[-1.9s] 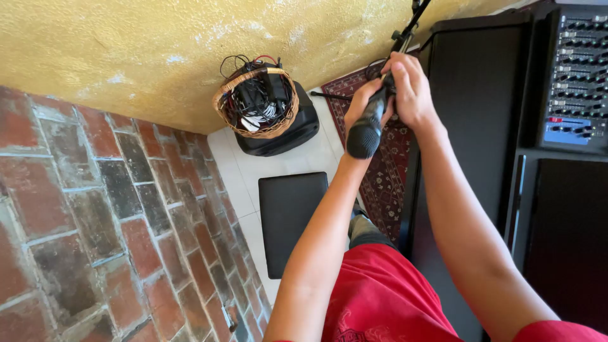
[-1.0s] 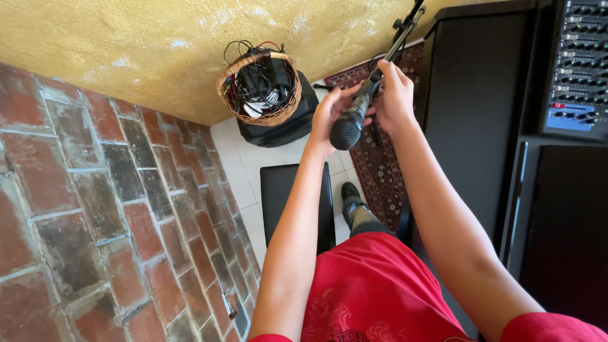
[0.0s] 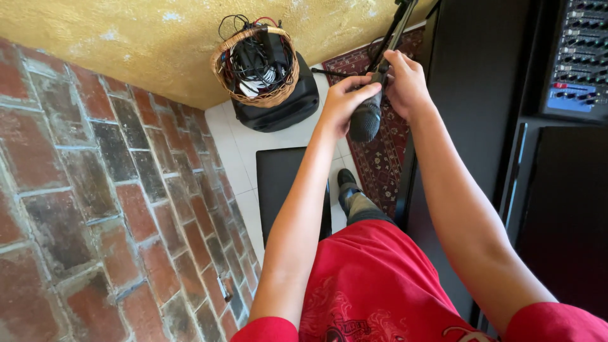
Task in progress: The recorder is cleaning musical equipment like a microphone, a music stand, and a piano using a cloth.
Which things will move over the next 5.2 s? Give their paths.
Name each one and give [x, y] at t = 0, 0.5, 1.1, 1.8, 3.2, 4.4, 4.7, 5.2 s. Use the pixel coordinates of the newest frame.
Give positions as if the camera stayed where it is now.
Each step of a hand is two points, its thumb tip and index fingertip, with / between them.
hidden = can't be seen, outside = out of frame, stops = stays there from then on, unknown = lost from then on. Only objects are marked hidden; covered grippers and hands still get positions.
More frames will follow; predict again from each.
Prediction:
black microphone: [369, 107] [382, 95] [378, 115] [376, 109] [366, 113] [374, 104] [376, 102] [373, 107]
left hand: [376, 85]/[373, 80] [390, 67]/[385, 58] [379, 75]/[380, 77] [387, 79]/[380, 69] [373, 83]/[377, 77] [367, 78]/[376, 77] [375, 105]/[385, 88] [341, 97]/[352, 96]
right hand: [390, 52]/[384, 56] [403, 29]/[392, 37] [402, 64]/[385, 56] [395, 62]/[392, 55] [391, 66]/[394, 62] [410, 59]/[407, 37] [406, 69]/[404, 44] [411, 76]/[413, 52]

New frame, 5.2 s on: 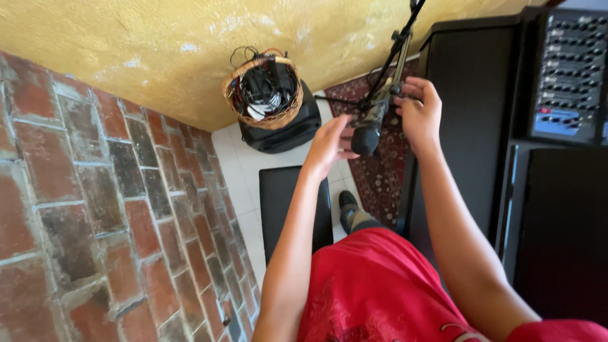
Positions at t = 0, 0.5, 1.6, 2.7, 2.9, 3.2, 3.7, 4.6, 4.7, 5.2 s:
black padded piano bench: [283, 202] [283, 202] [283, 202] [297, 231] [295, 238] [303, 232] stops
left hand: [342, 118]/[353, 117] [300, 212]/[298, 200] [275, 254]/[271, 246] [282, 260]/[268, 248] [285, 262]/[276, 249] [315, 280]/[315, 263] outside/[388, 332] outside outside outside
right hand: [406, 101]/[408, 80] [393, 182]/[395, 173] [318, 259]/[326, 245] [315, 253]/[342, 233] [313, 257]/[332, 239] [333, 286]/[357, 272] outside outside outside outside

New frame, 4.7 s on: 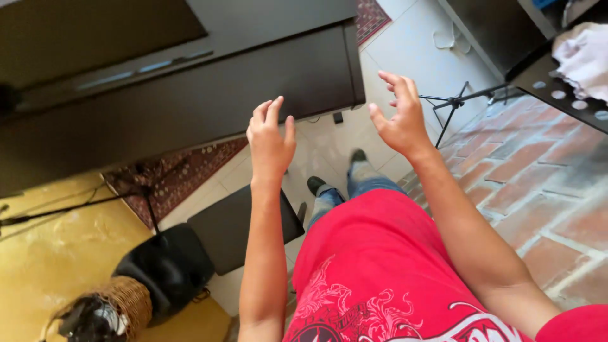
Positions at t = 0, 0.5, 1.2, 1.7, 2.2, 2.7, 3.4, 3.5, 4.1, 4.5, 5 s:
pale pink cloth: [585, 61] [585, 61] [585, 61] [597, 54] [592, 46] outside [581, 104] [580, 102] [501, 113] [499, 113] [509, 101]
black perforated music stand: [565, 85] [565, 85] [565, 85] [565, 85] [565, 85] [548, 84] [543, 49] [531, 49] [526, 54] [514, 46] [504, 27]
left hand: [290, 118]/[279, 97] [454, 60]/[459, 37] outside [603, 66]/[586, 69] [596, 37]/outside [513, 61]/[514, 47] [479, 78]/[484, 71] [477, 81]/[477, 76] [477, 79]/[467, 72] [464, 54]/[462, 53] [453, 61]/[451, 63]
right hand: [373, 107]/[381, 74] [515, 75]/[538, 52] outside outside outside outside outside outside [516, 115]/[588, 120] [516, 116]/[586, 110] [534, 103]/[595, 79]

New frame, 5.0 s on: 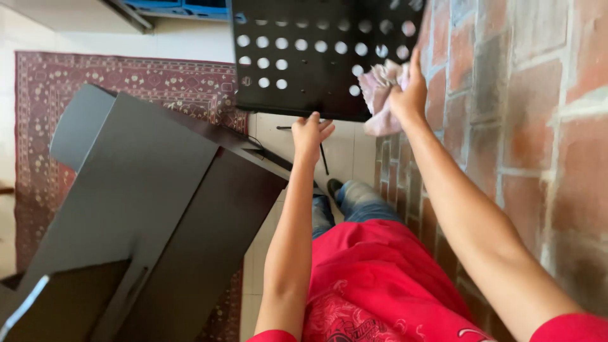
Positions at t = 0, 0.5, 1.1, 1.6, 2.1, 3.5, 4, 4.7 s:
pale pink cloth: [382, 95] [368, 119] [296, 215] outside outside outside outside outside
black perforated music stand: [325, 52] [335, 76] stops
left hand: [315, 114]/[316, 110] [314, 137]/[304, 136] [259, 270]/[242, 264] outside outside outside outside outside
right hand: [400, 86]/[420, 46] [375, 120]/[371, 95] [305, 215]/[291, 218] outside outside outside outside outside

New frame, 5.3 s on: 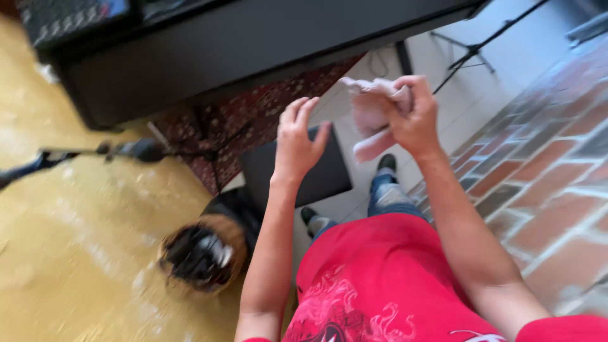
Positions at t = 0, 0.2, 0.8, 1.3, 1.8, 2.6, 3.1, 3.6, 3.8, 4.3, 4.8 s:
pale pink cloth: [373, 112] [440, 42] outside outside outside outside outside outside outside [429, 15] [367, 46]
black perforated music stand: [480, 48] [480, 48] [480, 48] outside [540, 21] [557, 40] [576, 31] [535, 57] [512, 53] [454, 43] [406, 44]
left hand: [318, 123]/[311, 99] [442, 89]/[439, 25] outside outside outside outside outside outside outside outside [350, 11]/outside
right hand: [385, 101]/[395, 90] [433, 62]/[454, 54] outside outside outside outside outside outside outside [586, 5]/outside outside

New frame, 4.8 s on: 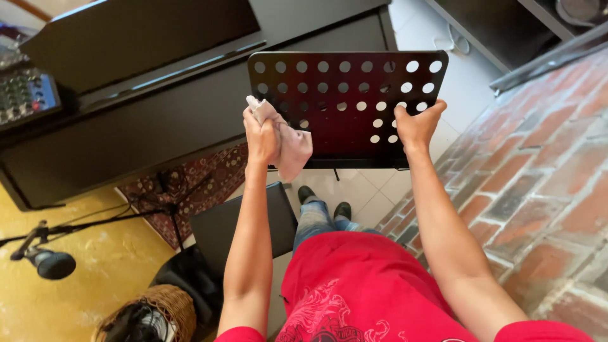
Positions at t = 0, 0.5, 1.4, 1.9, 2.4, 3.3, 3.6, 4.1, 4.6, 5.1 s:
pale pink cloth: [287, 143] [277, 119] [294, 104] [295, 114] [306, 125] [309, 133] [310, 137] [310, 137] [310, 137] [306, 141]
black perforated music stand: [347, 109] [329, 89] [343, 75] [335, 80] [341, 85] [339, 93] [341, 98] [340, 94] stops
left hand: [267, 117]/[255, 103] [257, 95]/[255, 87] [283, 84]/[266, 65] [302, 112]/[288, 110] [300, 119]/[307, 117] [301, 127]/[307, 124] [303, 129]/[312, 127] [306, 132]/[285, 122] [304, 130]/[287, 124] [296, 137]/[267, 130]
right hand: [402, 106]/[429, 99] [382, 83]/[408, 78] [388, 86]/[418, 80] [386, 92]/[404, 85] [387, 105]/[408, 104] [390, 133]/[396, 136] [392, 133]/[401, 130] [399, 109]/[409, 105] [399, 107]/[408, 103] [401, 115]/[427, 103]

